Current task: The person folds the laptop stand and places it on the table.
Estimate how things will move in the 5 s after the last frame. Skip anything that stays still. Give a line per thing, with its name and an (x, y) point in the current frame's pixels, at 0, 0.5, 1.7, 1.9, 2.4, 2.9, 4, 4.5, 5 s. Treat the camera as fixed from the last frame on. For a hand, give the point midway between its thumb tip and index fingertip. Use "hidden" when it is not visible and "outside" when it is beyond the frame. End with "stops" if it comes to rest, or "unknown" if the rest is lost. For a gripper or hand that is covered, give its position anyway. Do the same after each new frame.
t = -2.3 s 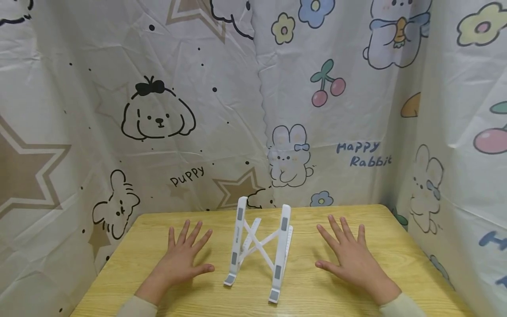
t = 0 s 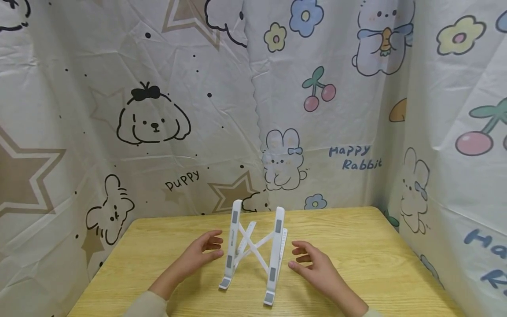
white folding laptop stand: (253, 250) (253, 250) (254, 250) (254, 250) (254, 250) (261, 248) (267, 246) stops
left hand: (223, 239) (226, 241) (233, 247) (233, 247) (233, 247) (239, 249) (245, 250) stops
right hand: (287, 250) (282, 256) (276, 257) (275, 258) (276, 257) (284, 251) (291, 249) stops

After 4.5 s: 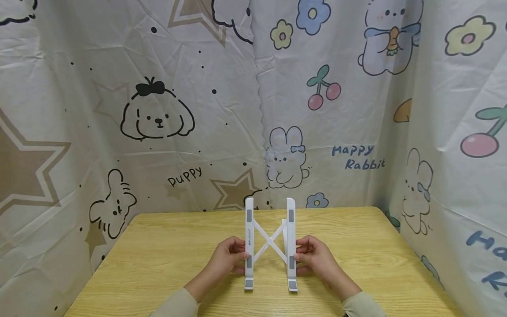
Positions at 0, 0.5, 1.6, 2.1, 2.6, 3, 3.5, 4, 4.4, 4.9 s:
left hand: (248, 247) (250, 246) (254, 246) (257, 247) (260, 246) (262, 246) (264, 247) (264, 248) (264, 249) (265, 266)
right hand: (292, 247) (290, 246) (284, 247) (281, 246) (278, 246) (277, 247) (276, 246) (276, 247) (284, 235) (282, 201)

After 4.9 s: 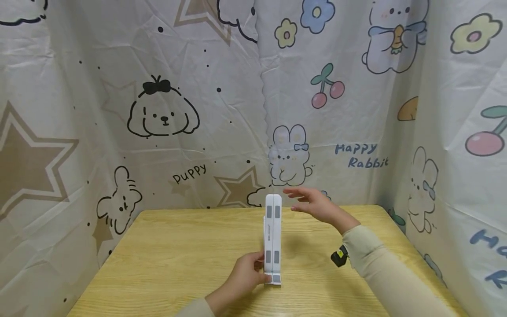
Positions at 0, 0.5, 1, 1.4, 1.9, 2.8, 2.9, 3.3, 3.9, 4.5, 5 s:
white folding laptop stand: (273, 240) (273, 239) (274, 239) (279, 239) (280, 240) (283, 240) (283, 240) (287, 240) (288, 238) stops
left hand: (269, 261) (269, 268) (268, 265) (268, 261) (267, 261) (274, 273) (273, 273) (270, 263) (266, 256) (264, 249) (261, 244)
right hand: (286, 198) (276, 198) (278, 198) (284, 198) (283, 199) (291, 201) (291, 201) (298, 202) stops

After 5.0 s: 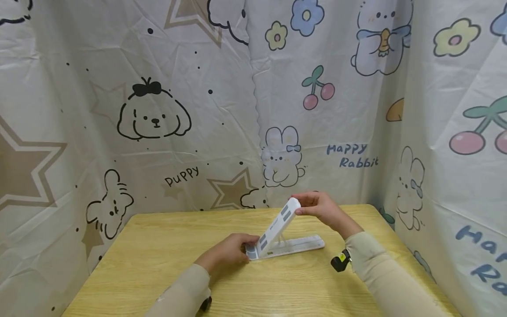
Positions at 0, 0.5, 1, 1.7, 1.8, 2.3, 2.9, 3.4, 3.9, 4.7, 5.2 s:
left hand: (254, 246) (253, 242) (280, 211) (295, 206) (295, 206) (296, 206) (292, 205) (291, 208) (290, 205) (288, 206) (285, 206)
right hand: (291, 203) (290, 204) (300, 213) (312, 236) (313, 239) (316, 245) (315, 254) (312, 254) (312, 253) (308, 255) (302, 257)

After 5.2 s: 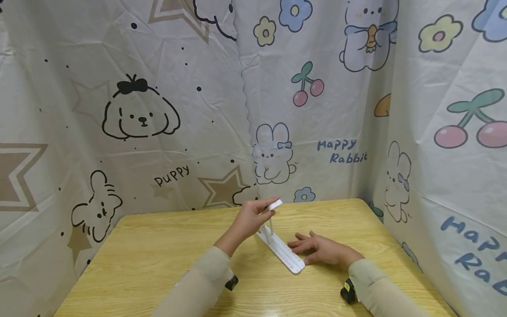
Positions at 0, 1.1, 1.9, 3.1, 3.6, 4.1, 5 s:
white folding laptop stand: (273, 237) (263, 240) (259, 242) stops
left hand: (276, 204) (267, 207) (261, 208) (245, 214) (249, 233) (252, 242) (252, 237)
right hand: (294, 253) (273, 259) (266, 259) (266, 236) (261, 234) stops

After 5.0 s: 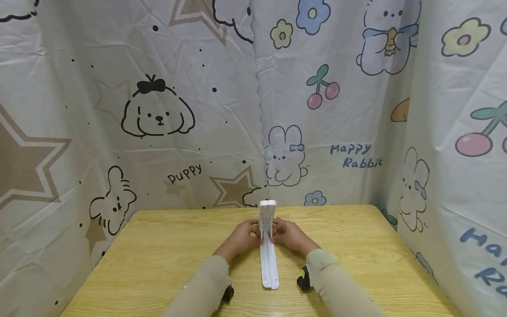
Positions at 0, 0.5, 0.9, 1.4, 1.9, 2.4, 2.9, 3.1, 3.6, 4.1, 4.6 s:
white folding laptop stand: (268, 240) (268, 240) (268, 241) (268, 241) (268, 241) (268, 242) (268, 245) (268, 246) (268, 248) stops
left hand: (261, 238) (261, 234) (261, 231) (260, 223) (262, 222) (261, 222) (262, 223) (262, 224) (262, 229) (263, 232) (262, 234)
right hand: (271, 236) (270, 232) (269, 231) (270, 223) (267, 221) (268, 222) (268, 223) (268, 223) (268, 228) (268, 230) (268, 233)

